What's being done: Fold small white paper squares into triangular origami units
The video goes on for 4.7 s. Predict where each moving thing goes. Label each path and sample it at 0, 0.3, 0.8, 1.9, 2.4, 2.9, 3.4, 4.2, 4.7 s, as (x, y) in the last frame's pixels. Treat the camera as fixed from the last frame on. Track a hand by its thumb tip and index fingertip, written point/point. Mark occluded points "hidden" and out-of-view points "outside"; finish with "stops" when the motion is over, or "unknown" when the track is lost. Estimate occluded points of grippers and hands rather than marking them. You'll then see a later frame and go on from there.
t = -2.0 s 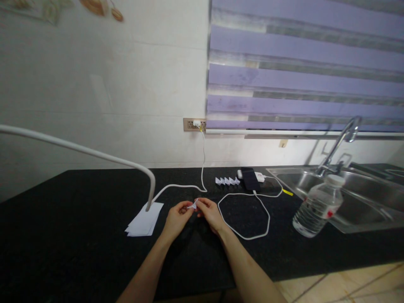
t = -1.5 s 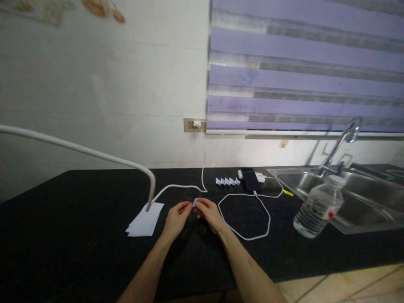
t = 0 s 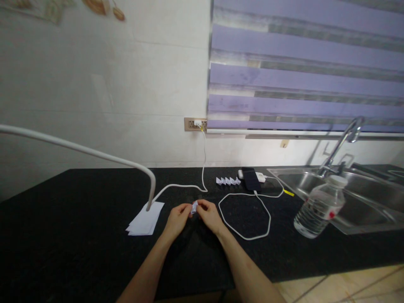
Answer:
left hand: (192, 206)/(194, 208) (195, 207)/(196, 208) (193, 207)/(194, 207) (190, 205)/(188, 202) (188, 203)/(189, 198) (188, 206)/(191, 206) stops

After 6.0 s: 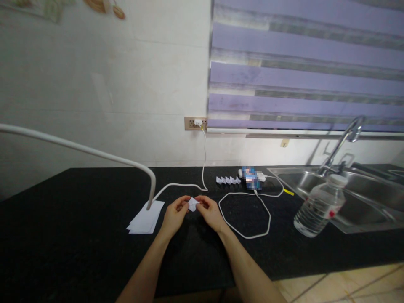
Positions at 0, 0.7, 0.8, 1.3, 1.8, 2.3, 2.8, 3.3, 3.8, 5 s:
left hand: (189, 204)/(190, 198) (191, 205)/(192, 203) (192, 205)/(192, 203) (191, 205)/(192, 204) (190, 204)/(194, 202) (191, 203)/(192, 201) (193, 205)/(195, 205) stops

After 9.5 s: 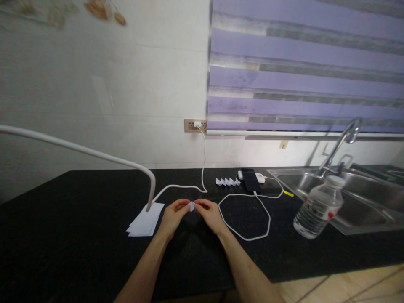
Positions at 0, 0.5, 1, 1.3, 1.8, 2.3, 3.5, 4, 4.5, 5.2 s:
left hand: (191, 206)/(189, 203) (190, 206)/(190, 205) (193, 207)/(194, 206) (195, 210)/(196, 212) (194, 212)/(194, 214) (192, 208)/(193, 209) (189, 205)/(190, 205) stops

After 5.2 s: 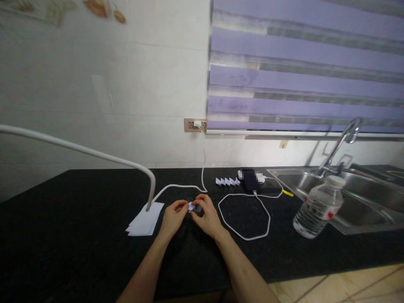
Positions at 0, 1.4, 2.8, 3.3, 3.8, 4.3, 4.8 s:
small folded white paper: (191, 207) (190, 206) (192, 207) (192, 203) (192, 215) stops
left hand: (189, 205)/(188, 204) (193, 210)/(193, 207) (190, 206)/(192, 207) (190, 205)/(192, 204) (184, 207)/(187, 206) (184, 214)/(190, 208) (188, 215)/(191, 211)
right hand: (194, 212)/(192, 204) (195, 209)/(191, 208) (197, 205)/(193, 206) (195, 206)/(191, 206) (195, 215)/(194, 215) (200, 215)/(196, 212) (197, 215)/(196, 216)

